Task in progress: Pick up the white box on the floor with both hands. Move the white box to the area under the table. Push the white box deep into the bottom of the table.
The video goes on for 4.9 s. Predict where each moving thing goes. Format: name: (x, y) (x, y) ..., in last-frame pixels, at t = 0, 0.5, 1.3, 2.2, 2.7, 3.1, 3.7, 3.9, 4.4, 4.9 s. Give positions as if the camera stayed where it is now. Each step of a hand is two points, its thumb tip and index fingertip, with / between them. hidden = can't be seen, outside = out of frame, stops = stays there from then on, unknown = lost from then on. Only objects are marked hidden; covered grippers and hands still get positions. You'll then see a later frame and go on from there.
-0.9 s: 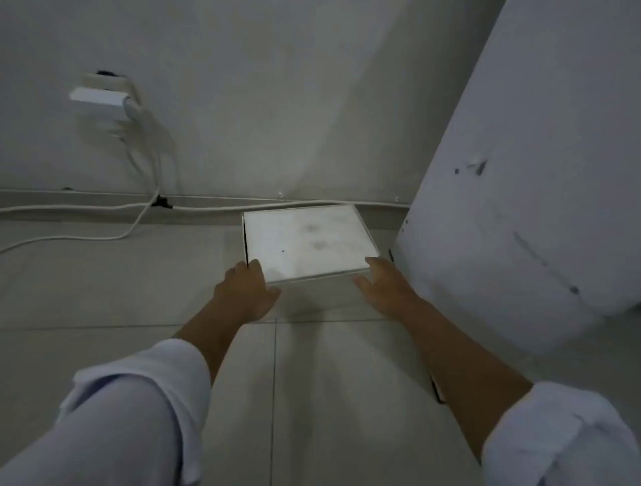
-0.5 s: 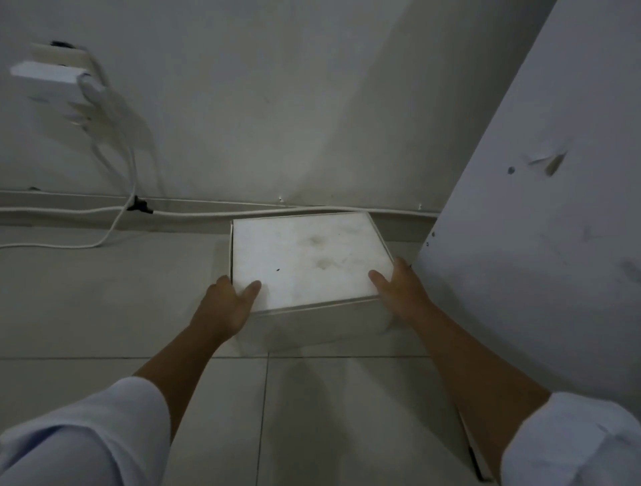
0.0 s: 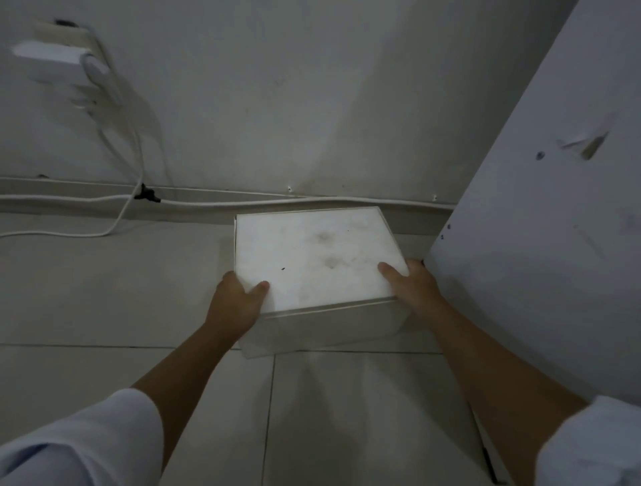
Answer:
white cardboard box: (319, 271) (298, 323) outside outside outside outside outside outside outside outside
left hand: (265, 279)/(242, 277) (216, 329)/(195, 317) outside outside outside outside outside outside outside outside
right hand: (380, 261)/(393, 266) (377, 320)/(397, 313) outside outside outside outside outside outside outside outside

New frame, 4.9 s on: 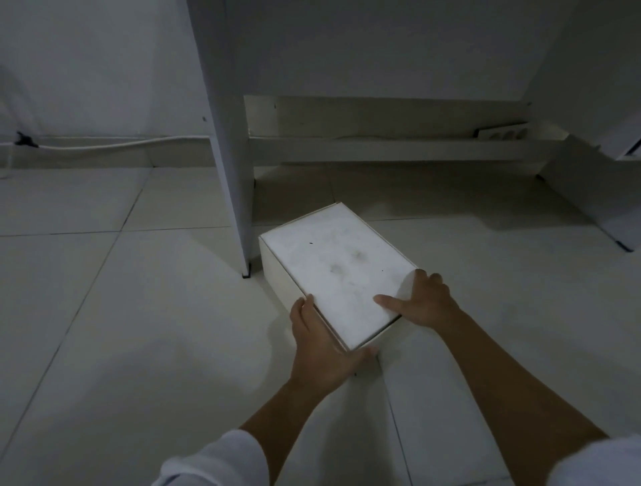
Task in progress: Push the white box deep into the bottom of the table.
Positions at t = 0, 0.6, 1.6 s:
white cardboard box: (339, 279) (311, 246) (288, 199)
left hand: (381, 350)/(316, 295) (281, 319)/(290, 284) (286, 259)/(267, 218)
right hand: (373, 297)/(418, 273) (352, 282)/(369, 273) (324, 249)/(322, 212)

